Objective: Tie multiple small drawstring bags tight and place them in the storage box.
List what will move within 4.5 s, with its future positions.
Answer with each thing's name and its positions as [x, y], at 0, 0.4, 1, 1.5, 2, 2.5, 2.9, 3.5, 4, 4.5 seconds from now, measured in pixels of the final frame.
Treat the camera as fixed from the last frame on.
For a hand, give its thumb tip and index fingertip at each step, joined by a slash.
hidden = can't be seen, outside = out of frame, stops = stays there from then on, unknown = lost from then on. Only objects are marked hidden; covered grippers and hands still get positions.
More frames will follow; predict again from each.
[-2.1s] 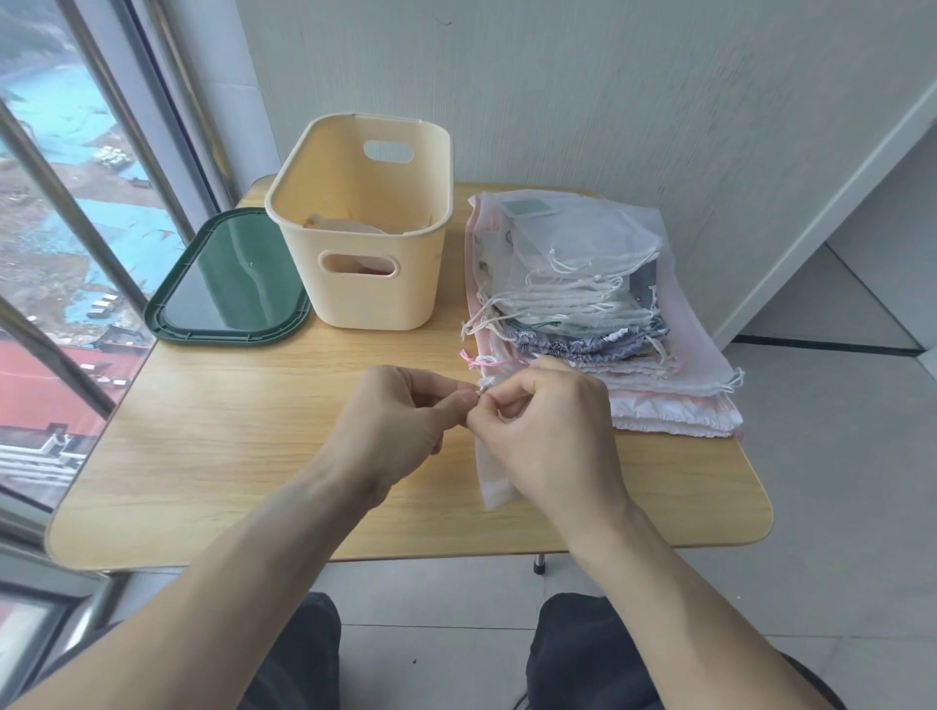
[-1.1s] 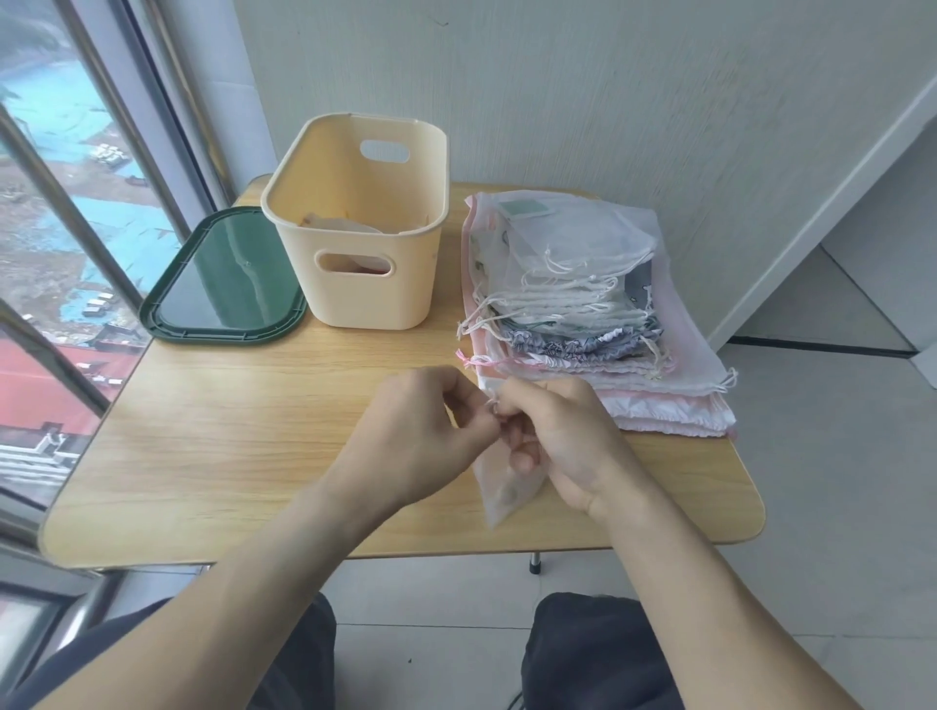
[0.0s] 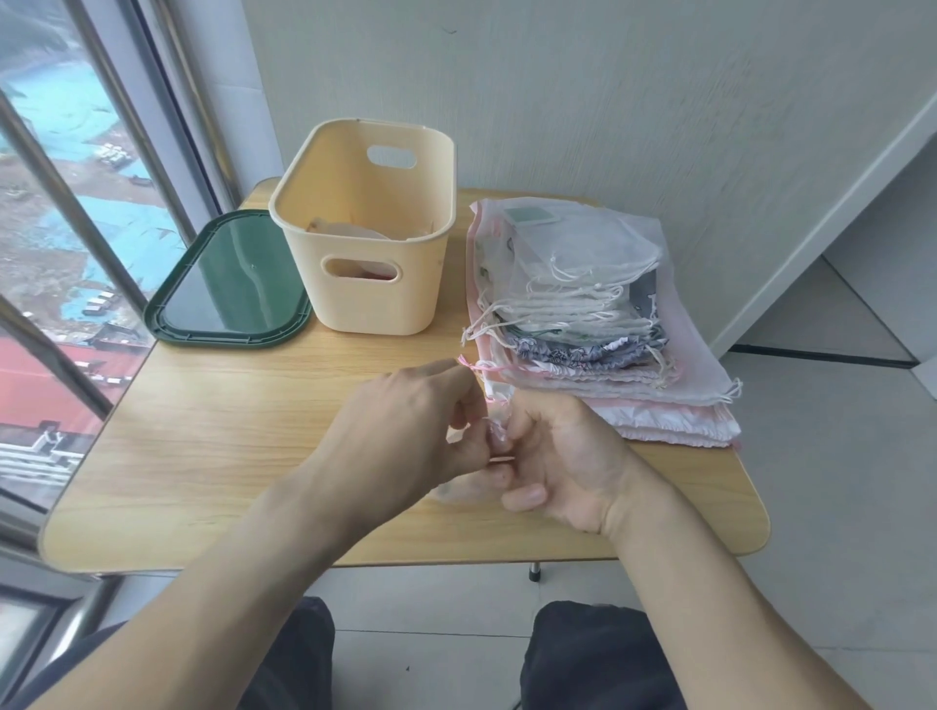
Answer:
small white mesh drawstring bag with dark bits: [468, 480] [470, 469] [475, 465] [435, 472] [439, 486] [425, 294] [419, 98] [427, 226] [416, 229] [416, 229]
left hand: [489, 431]/[471, 430] [477, 413]/[470, 421] [480, 406]/[462, 414] [467, 394]/[503, 418] [486, 403]/[476, 447] [403, 215]/[424, 225] [399, 116]/[396, 112] [419, 235]/[414, 229] [498, 88]/[510, 101] [572, 281]/[592, 251]
right hand: [499, 443]/[494, 439] [492, 421]/[492, 422] [500, 389]/[493, 387] [506, 376]/[526, 366] [539, 343]/[560, 344] [553, 315]/[536, 338] [530, 312]/[519, 347] [526, 309]/[513, 345] [571, 297]/[556, 329] [671, 298]/[640, 320]

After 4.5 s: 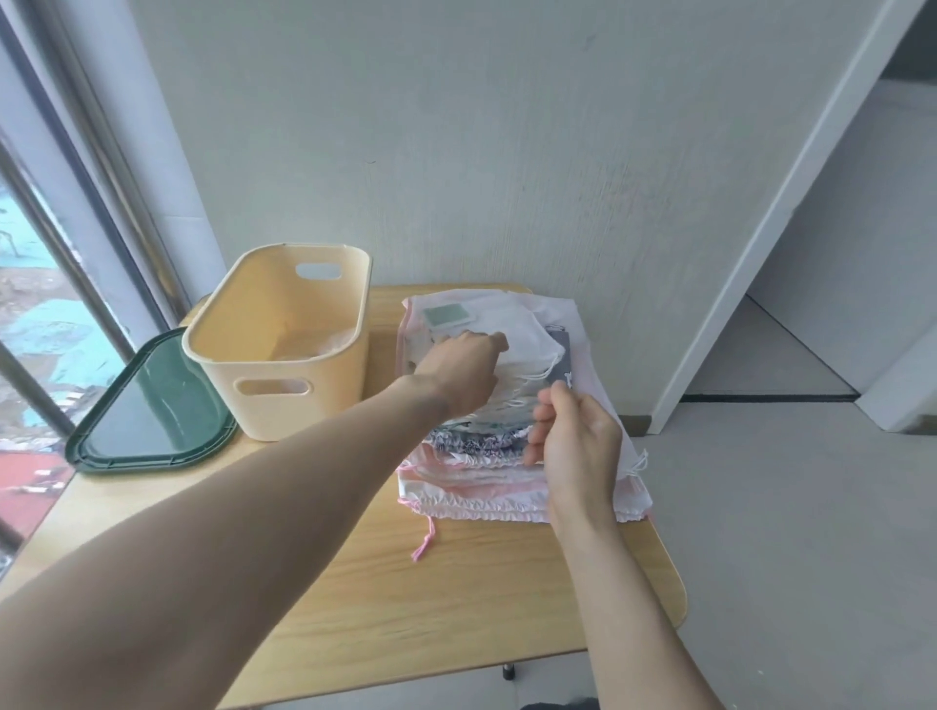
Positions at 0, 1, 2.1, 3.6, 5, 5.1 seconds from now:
white mesh drawstring bag with green packet: [498, 329] [363, 466] [350, 473] [346, 527] [346, 533] [336, 540]
left hand: [485, 371]/[502, 341] [343, 495]/[325, 499] [252, 407]/[217, 458] [336, 476]/[336, 504] [351, 597]/[322, 595] [346, 595]/[319, 590]
right hand: [560, 385]/[535, 408] [435, 448]/[425, 471] [485, 417]/[464, 437] [393, 530]/[432, 577] [354, 403]/[373, 382] [345, 408]/[366, 372]

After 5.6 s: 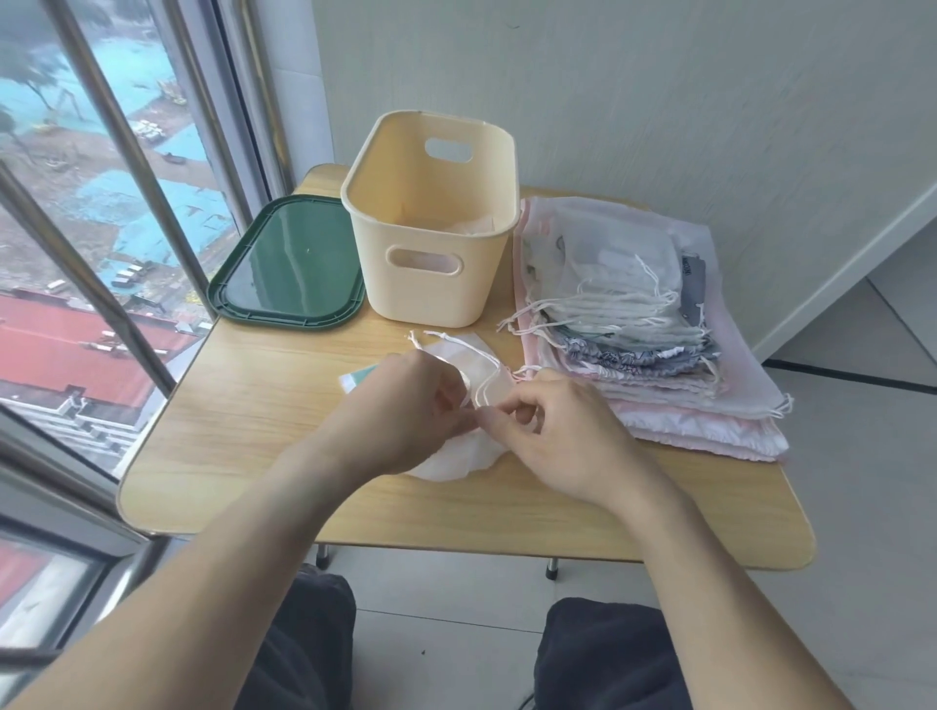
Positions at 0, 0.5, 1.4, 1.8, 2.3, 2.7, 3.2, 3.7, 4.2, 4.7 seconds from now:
white mesh drawstring bag with green packet: [457, 410] [445, 417] [453, 501] [447, 494] [427, 427] [447, 402] [451, 419] [441, 405] [425, 396] [450, 389]
left hand: [485, 412]/[451, 428] [503, 385]/[499, 397] [524, 403]/[489, 413] [524, 422]/[479, 445] [477, 393]/[475, 401] [503, 400]/[520, 407] [500, 413]/[495, 429] [494, 397]/[494, 416] [485, 370]/[483, 393] [486, 364]/[481, 380]
right hand: [475, 409]/[490, 429] [488, 418]/[496, 430] [503, 393]/[496, 432] [515, 374]/[492, 401] [491, 384]/[486, 412] [520, 376]/[507, 399] [496, 419]/[516, 365] [491, 411]/[493, 402] [519, 402]/[517, 423] [596, 328]/[595, 381]

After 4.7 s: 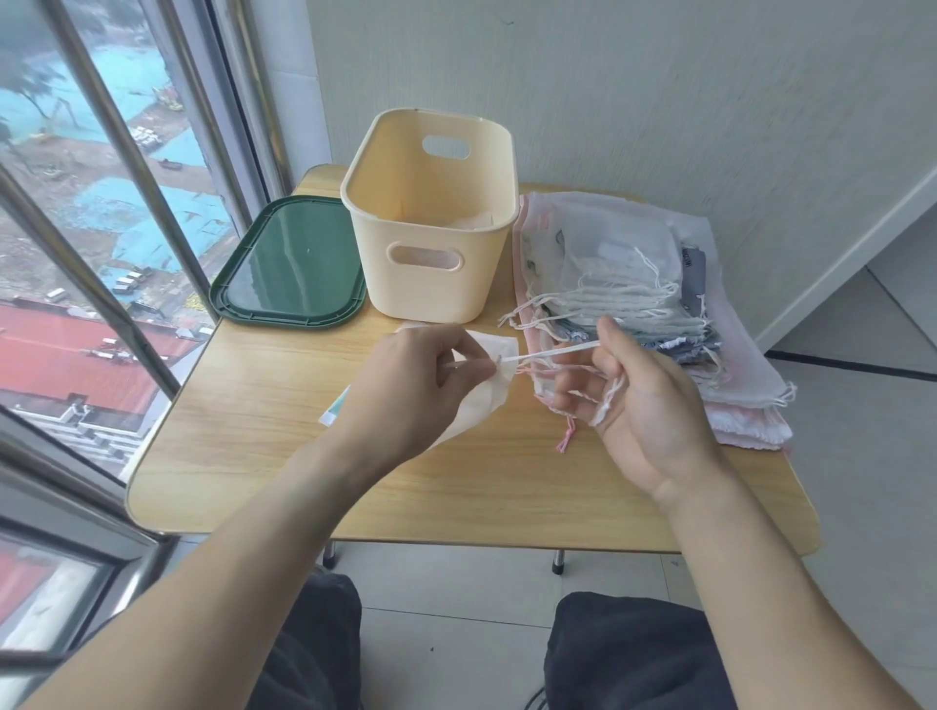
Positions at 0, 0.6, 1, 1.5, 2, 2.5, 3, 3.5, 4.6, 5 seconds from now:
white mesh drawstring bag with green packet: [454, 384] [468, 396] [460, 398] [457, 399] [450, 399] [453, 438] [460, 460] [458, 466] [478, 487] [473, 474]
left hand: [489, 358]/[485, 374] [488, 380]/[484, 397] [481, 380]/[476, 401] [465, 383]/[462, 404] [459, 325]/[458, 368] [511, 370]/[516, 403] [555, 435]/[553, 472] [539, 403]/[525, 443] [525, 429]/[531, 438] [545, 398]/[532, 429]
right hand: [598, 319]/[599, 372] [636, 326]/[651, 307] [527, 403]/[530, 407] [525, 401]/[522, 408] [536, 375]/[541, 396] [534, 416]/[538, 426] [557, 418]/[561, 414] [543, 431]/[545, 434] [544, 405]/[553, 414] [542, 393]/[545, 401]

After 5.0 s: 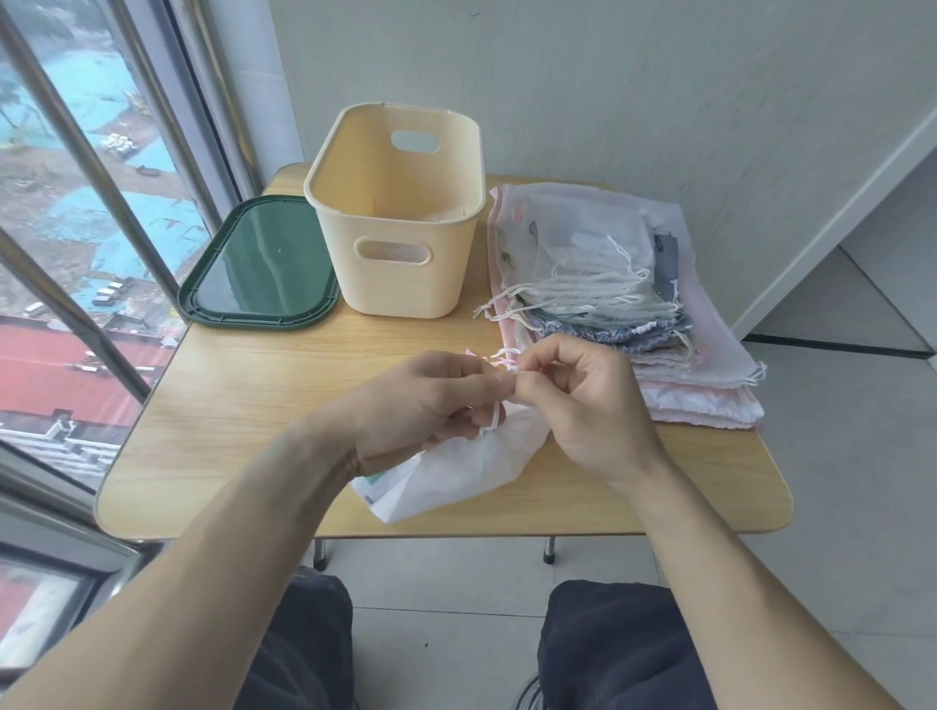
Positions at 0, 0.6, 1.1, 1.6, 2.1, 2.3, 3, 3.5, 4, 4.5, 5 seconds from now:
white mesh drawstring bag with green packet: [447, 466] [433, 458] [418, 459] [417, 472] [411, 427] [430, 451] [424, 445] [418, 459] [410, 458] [421, 458] [443, 454]
left hand: [514, 386]/[504, 419] [501, 376]/[480, 380] [497, 379]/[480, 391] [503, 393]/[490, 408] [507, 360]/[494, 375] [507, 361]/[491, 373] [476, 347]/[471, 370] [474, 354]/[466, 380] [470, 359]/[456, 382] [463, 360]/[453, 387] [452, 348]/[449, 376]
right hand: [513, 382]/[516, 390] [503, 409]/[510, 398] [487, 420]/[497, 412] [483, 425]/[494, 428] [493, 386]/[516, 403] [499, 392]/[518, 406] [500, 389]/[507, 388] [487, 403]/[489, 396] [491, 436]/[501, 439] [503, 439]/[509, 426] [527, 396]/[515, 392]

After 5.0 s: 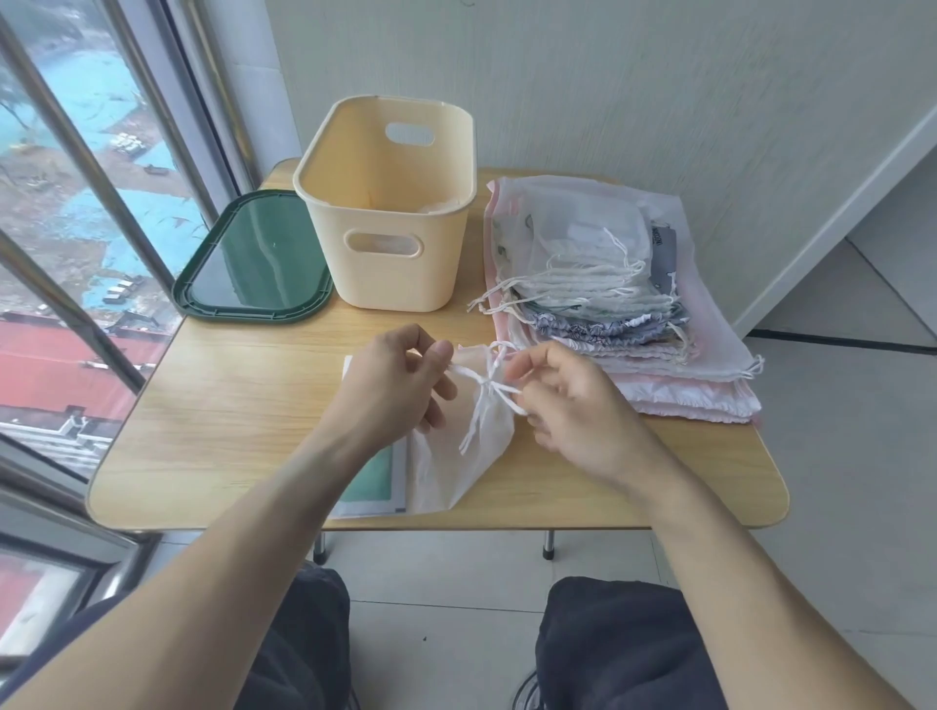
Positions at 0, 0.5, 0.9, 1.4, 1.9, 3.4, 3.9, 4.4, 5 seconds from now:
white mesh drawstring bag with green packet: [432, 447] [454, 438] [471, 406] [452, 444] [444, 444] [427, 88] [409, 211] [399, 221] [399, 217]
left hand: [442, 340]/[439, 369] [461, 319]/[486, 353] [447, 304]/[474, 323] [441, 303]/[445, 335] [396, 360]/[389, 396] [363, 68]/[371, 28] [388, 184]/[411, 189] [397, 219]/[400, 197] [568, 239]/[580, 222]
right hand: [516, 389]/[504, 384] [515, 372]/[523, 402] [569, 312]/[572, 339] [555, 327]/[570, 368] [468, 385]/[454, 375] [528, 310]/[530, 319] [503, 316]/[511, 329] [499, 331]/[507, 340] [648, 295]/[650, 281]

